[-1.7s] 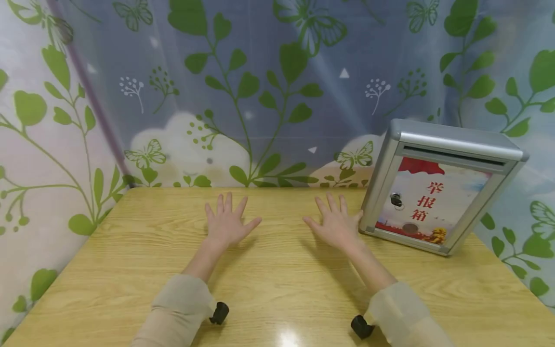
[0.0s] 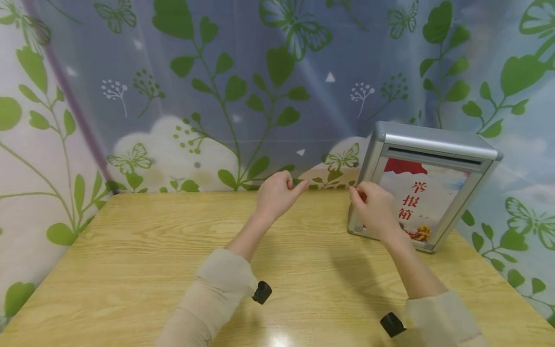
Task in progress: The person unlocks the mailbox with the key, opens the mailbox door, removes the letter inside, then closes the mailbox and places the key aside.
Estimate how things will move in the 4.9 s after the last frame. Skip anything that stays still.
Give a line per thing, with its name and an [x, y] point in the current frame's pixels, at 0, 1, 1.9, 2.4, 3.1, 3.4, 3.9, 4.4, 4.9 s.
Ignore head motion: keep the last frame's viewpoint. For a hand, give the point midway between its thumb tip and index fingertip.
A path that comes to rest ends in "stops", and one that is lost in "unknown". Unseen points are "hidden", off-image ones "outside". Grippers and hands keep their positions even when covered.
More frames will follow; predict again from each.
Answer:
silver mailbox with printed door: [417, 187] [417, 187] [417, 187] [416, 188] [418, 188] [417, 187] [415, 188] [413, 183] [400, 180]
left hand: [298, 187] [338, 169] [365, 165] [368, 169] [366, 173] [366, 173] [364, 174] [360, 169] [349, 167]
right hand: [350, 195] [421, 176] [473, 183] [462, 184] [462, 183] [462, 184] [459, 184] [454, 179] [443, 175]

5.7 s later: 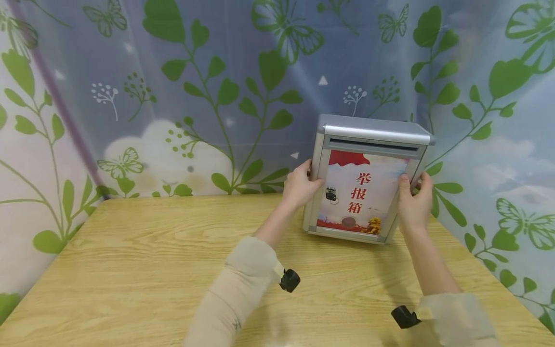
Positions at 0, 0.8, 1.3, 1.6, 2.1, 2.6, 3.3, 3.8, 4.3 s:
silver mailbox with printed door: [362, 180] [335, 181] [314, 181] [303, 182] [289, 183] [282, 186] stops
left hand: [314, 169] [289, 173] [269, 176] [258, 178] [245, 179] [239, 182] stops
right hand: [404, 171] [376, 172] [353, 170] [343, 169] [329, 169] [323, 171] stops

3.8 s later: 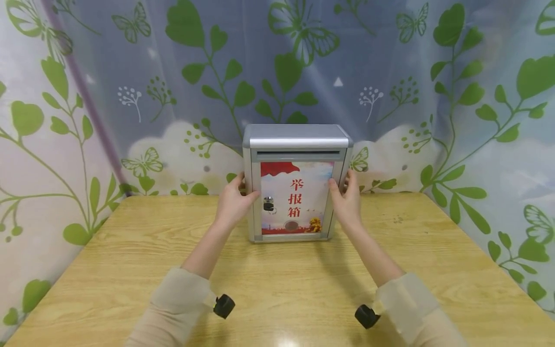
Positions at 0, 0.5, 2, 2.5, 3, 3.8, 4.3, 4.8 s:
left hand: [253, 180] [254, 180] [251, 168] [247, 148] [259, 139] [273, 145] stops
right hand: [333, 173] [334, 174] [333, 174] [338, 174] [342, 174] [319, 191] [283, 204] [267, 207]

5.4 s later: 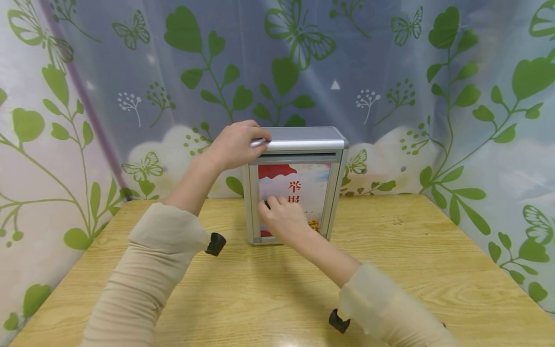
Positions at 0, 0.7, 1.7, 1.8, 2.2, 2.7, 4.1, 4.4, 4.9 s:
black-headed keys on ring: [267, 205] hidden hidden hidden [270, 207] [269, 208] [278, 225] [284, 231] [300, 239]
right hand: [266, 209] [264, 207] [264, 208] [265, 208] [266, 205] [266, 205] [277, 223] [282, 228] [296, 235]

